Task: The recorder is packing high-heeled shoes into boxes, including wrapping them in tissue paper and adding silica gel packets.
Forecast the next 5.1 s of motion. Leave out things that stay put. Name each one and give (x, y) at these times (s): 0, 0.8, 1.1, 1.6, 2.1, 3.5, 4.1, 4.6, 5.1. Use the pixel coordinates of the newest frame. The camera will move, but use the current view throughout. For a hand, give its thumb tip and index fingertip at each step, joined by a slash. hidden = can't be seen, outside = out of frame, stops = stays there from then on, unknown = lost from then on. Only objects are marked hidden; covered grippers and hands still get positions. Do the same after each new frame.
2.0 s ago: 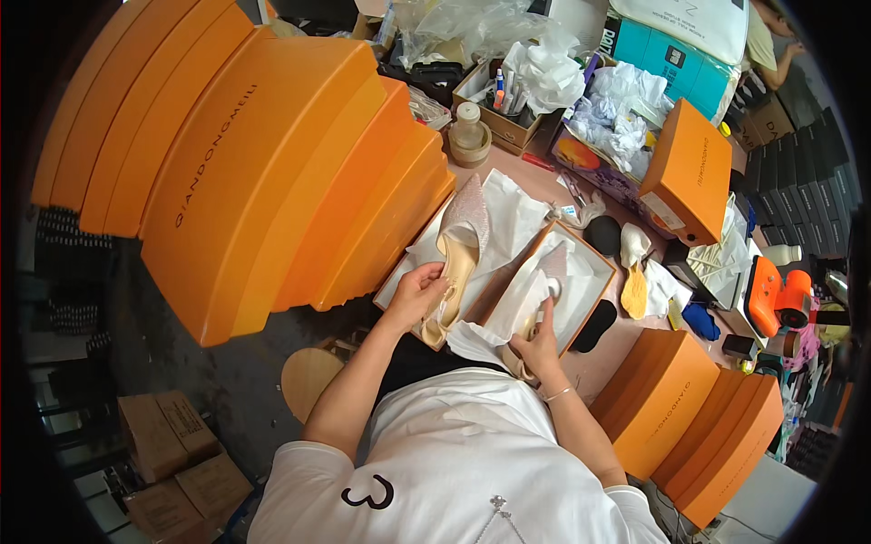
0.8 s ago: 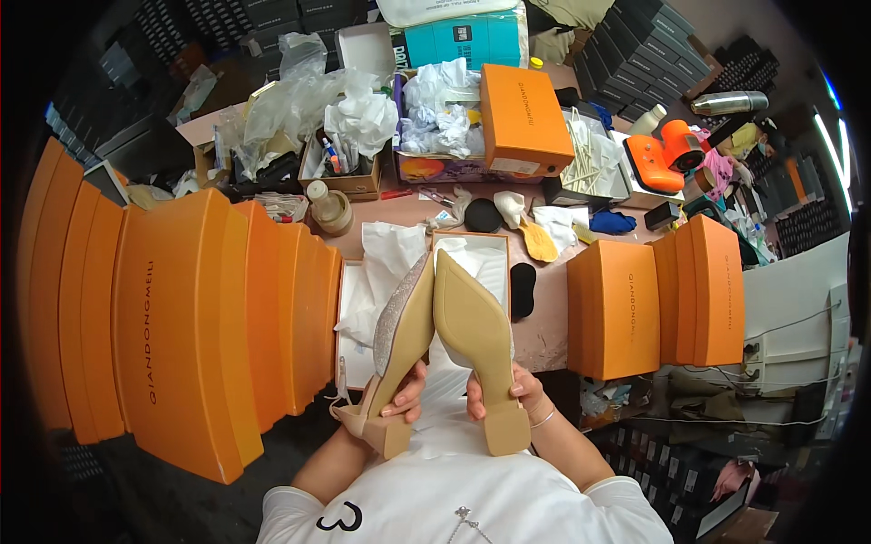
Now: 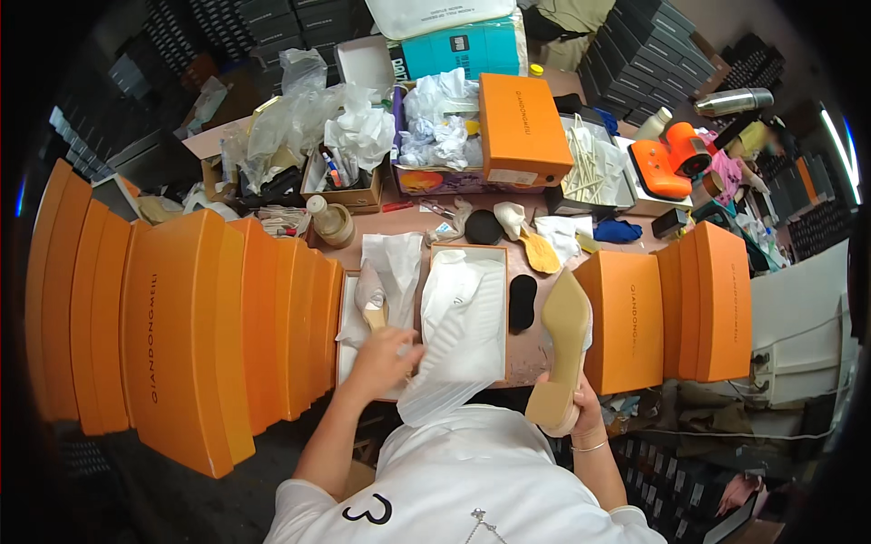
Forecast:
beige glitter high-heeled shoe: (562, 347) (573, 332) (581, 318) (523, 349) (488, 366) (439, 352) (424, 352) (395, 355) (382, 344)
white dust bag with script logo: (453, 283) (446, 305) (455, 225) (437, 289) stops
white ribbed foam wrapping sheet: (456, 347) (481, 293) stops
small stained white wiping cloth: (509, 218) (509, 218) (509, 218) (509, 218) (509, 218) (508, 218) (434, 310) (376, 239) (324, 217)
left hand: (418, 350)/(410, 334) (434, 257)/(432, 254) (418, 245)/(417, 242) (461, 378)/(454, 349) (501, 358)/(421, 275) (413, 292)/(454, 295) (398, 290)/(428, 285) (357, 313)/(393, 301) (346, 319)/(378, 303)
right hand: (573, 391)/(549, 366) (601, 354)/(564, 334) (618, 344)/(579, 334) (577, 384)/(524, 380) (544, 408)/(493, 397) (511, 218)/(533, 202) (445, 323)/(428, 295) (383, 249)/(373, 230) (336, 225)/(307, 204)

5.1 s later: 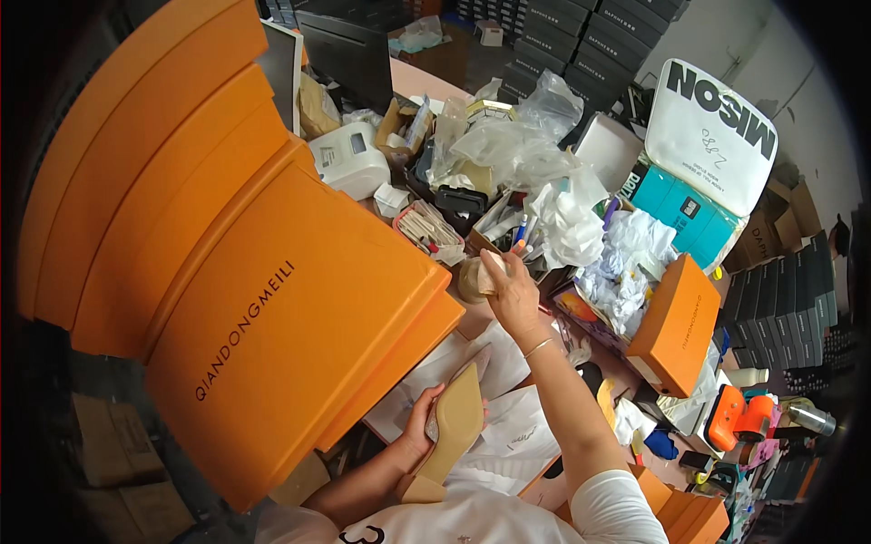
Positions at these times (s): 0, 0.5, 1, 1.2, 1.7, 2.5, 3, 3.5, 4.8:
beige glitter high-heeled shoe: (452, 428) (448, 429) (438, 435) (457, 441) (480, 466) (478, 473) (469, 479) stops
small stained white wiping cloth: (490, 276) (576, 304) (508, 344) (467, 475) (484, 460) (500, 431) (486, 404) (486, 416) (521, 376)
small clear plastic bottle: (479, 276) (533, 272) (487, 276) stops
left hand: (440, 385)/(475, 391) (427, 380)/(469, 384) (423, 383)/(454, 387) (452, 387)/(482, 393) (498, 417)/(520, 427) (491, 426)/(515, 429) (462, 415)/(503, 428) (461, 419)/(492, 430) (470, 428)/(508, 434)
right hand: (491, 289)/(485, 252) (576, 287)/(588, 279) (494, 361)/(501, 325) (473, 489)/(465, 478) (499, 484)/(495, 475) (509, 472)/(517, 471) (470, 482)/(475, 477) (475, 494)/(482, 491) (541, 410)/(549, 407)

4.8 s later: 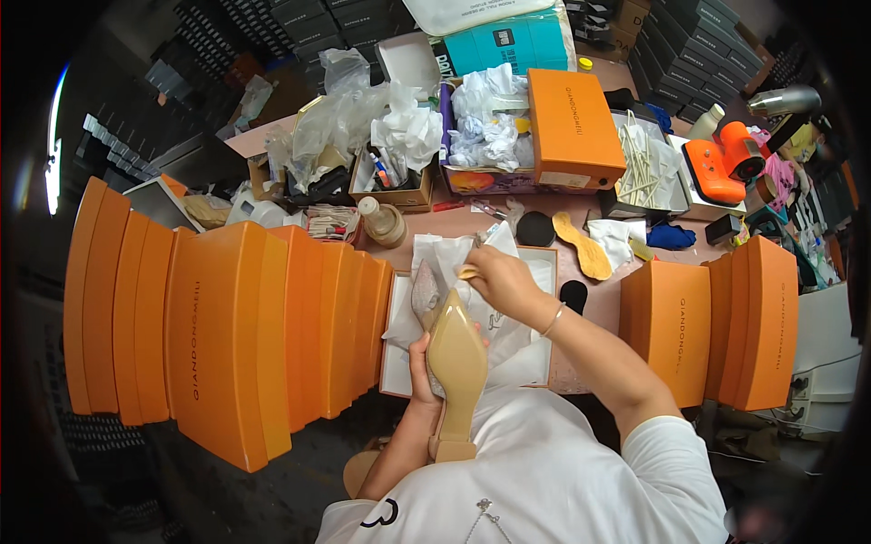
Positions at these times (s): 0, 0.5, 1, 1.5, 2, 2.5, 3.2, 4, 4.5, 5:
beige glitter high-heeled shoe: (456, 374) (448, 375) (423, 350) (391, 320) (396, 341) (517, 306) (558, 364) (524, 379) hidden hidden
white dust bag with script logo: (501, 320) (501, 320) (501, 320) (501, 320) (501, 320) (501, 320) (527, 262) (474, 338) (465, 347) (458, 357)
white ribbed foam wrapping sheet: (520, 356) (520, 356) (520, 356) (520, 356) (520, 356) (509, 376) (562, 346) stops
small stained white wiping cloth: (470, 271) (469, 419) (549, 271) (572, 216) stops
left hand: (421, 333)/(465, 318) (415, 337)/(458, 325) (377, 314)/(426, 300) (324, 288)/(369, 247) (345, 303)/(382, 266) (524, 407)/(538, 391) (475, 248)/(467, 236) (485, 331)/(490, 322) (450, 413)/(456, 408) (475, 445)/(477, 423)
right hand: (468, 277)/(474, 270) (474, 431)/(458, 420) (547, 291)/(546, 270) (476, 367)/(421, 362) (454, 405)/(419, 368) (529, 346)/(505, 308) (609, 404)/(553, 355) (568, 401)/(518, 404) (468, 362)/(466, 345) (467, 377)/(463, 357)

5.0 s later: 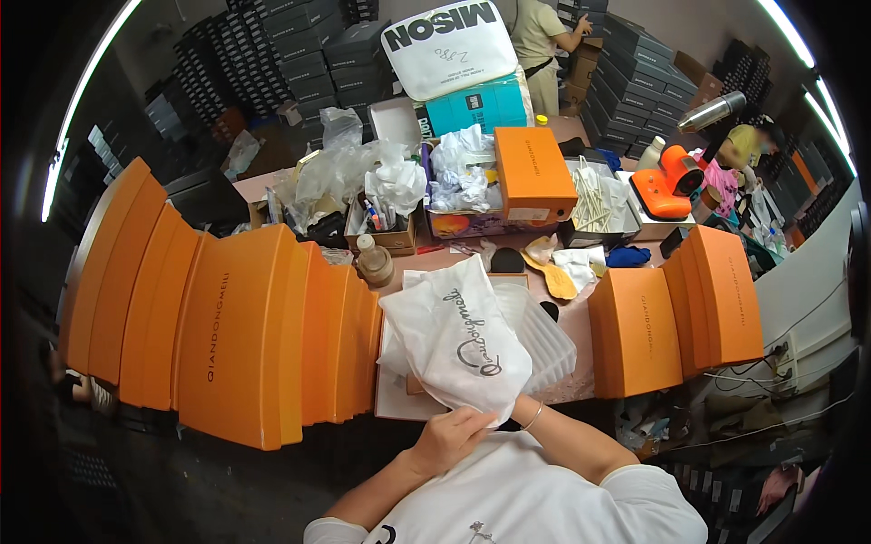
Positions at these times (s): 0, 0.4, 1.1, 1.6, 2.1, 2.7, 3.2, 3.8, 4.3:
white dust bag with script logo: (460, 340) (398, 311) (632, 328) (498, 321) (559, 273) (521, 268) (479, 329) hidden hidden
white ribbed foam wrapping sheet: (542, 347) (542, 347) (449, 329) (430, 304) (476, 332) (447, 329) (492, 315) (515, 319) (508, 314)
left hand: (480, 433)/(480, 407) (372, 368)/(388, 353) (386, 323)/(382, 307) (358, 315)/(358, 283) (383, 336)/(389, 315) (396, 327)/(398, 289) (448, 320)/(444, 284) (489, 357)/(477, 331) (408, 351)/(412, 351)
right hand: (464, 375)/(458, 361) (423, 427)/(414, 396) (632, 355)/(616, 339) (485, 353)/(499, 345) (575, 310)/(586, 295) (532, 310)/(526, 309) (477, 361)/(491, 358) (502, 339)/(509, 309) (471, 422)/(469, 420)

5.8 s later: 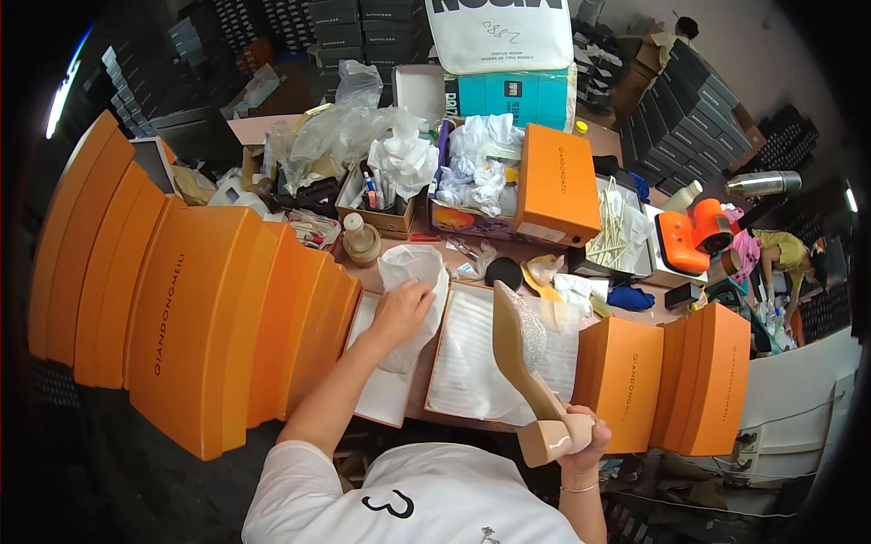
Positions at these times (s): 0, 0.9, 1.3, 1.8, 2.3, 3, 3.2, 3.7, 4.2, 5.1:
beige glitter high-heeled shoe: (528, 374) (449, 391) hidden hidden hidden hidden hidden hidden hidden hidden
white dust bag with script logo: (411, 292) (371, 414) (452, 385) (499, 377) (416, 365) (500, 331) (491, 332) hidden hidden hidden
white ribbed foam wrapping sheet: (483, 356) (483, 356) (483, 356) (483, 356) (483, 356) (483, 356) (522, 360) (477, 350) hidden hidden
orange shoebox base: (476, 354) (476, 354) (476, 354) (476, 354) (476, 354) (476, 354) (476, 354) (476, 354) (460, 372) (556, 213)
orange shoebox lid: (381, 364) (381, 364) (381, 364) (381, 364) (381, 364) (381, 364) (381, 364) (378, 351) (470, 372) (562, 159)
left hand: (432, 300)/(426, 296) (409, 364)/(409, 353) (447, 407)/(457, 391) (469, 428)/(484, 413) (370, 381)/(347, 329) (496, 358)/(475, 334) (498, 352)/(483, 328) (405, 388)/(399, 378) (428, 400)/(419, 379) (441, 414)/(406, 362)
right hand: (602, 426)/(568, 406) (516, 386)/(487, 386) (490, 378)/(475, 361) (460, 392)/(471, 366) (467, 435)/(455, 406) (488, 441)/(480, 430) (530, 410)/(526, 402) (438, 423)/(433, 398) (498, 397)/(499, 391) (604, 176)/(589, 177)

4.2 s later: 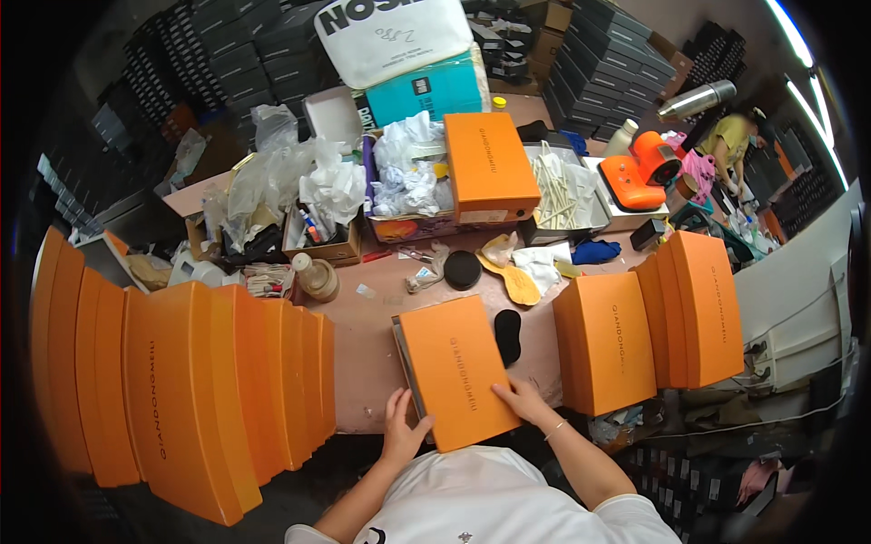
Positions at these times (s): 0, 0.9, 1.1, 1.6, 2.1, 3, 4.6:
orange shoebox base: (449, 374) (496, 194) (494, 173) (491, 179) stops
orange shoebox lid: (457, 371) (486, 139) (493, 128) stops
orange shoebox lid: (166, 401) (166, 401) (166, 401) (214, 396) (441, 375) (360, 394) (360, 394)
orange shoebox base: (226, 397) (226, 397) (226, 397) (273, 424) (448, 390) (447, 370) (447, 370)
plain white dust bag: hidden hidden hidden hidden hidden (441, 362) (358, 380)
left hand: (425, 409)/(412, 392) (427, 422)/(379, 381) (231, 502)/(196, 488) (202, 457)/(187, 434) (422, 396)/(414, 389) (429, 398)/(420, 387) (428, 375)/(475, 386)
right hand: (494, 387)/(493, 380) (533, 143)/(519, 149) (546, 142)/(548, 130) (310, 389)/(295, 358) (485, 369)/(482, 368) (461, 348)/(455, 316) (483, 330)/(481, 327)

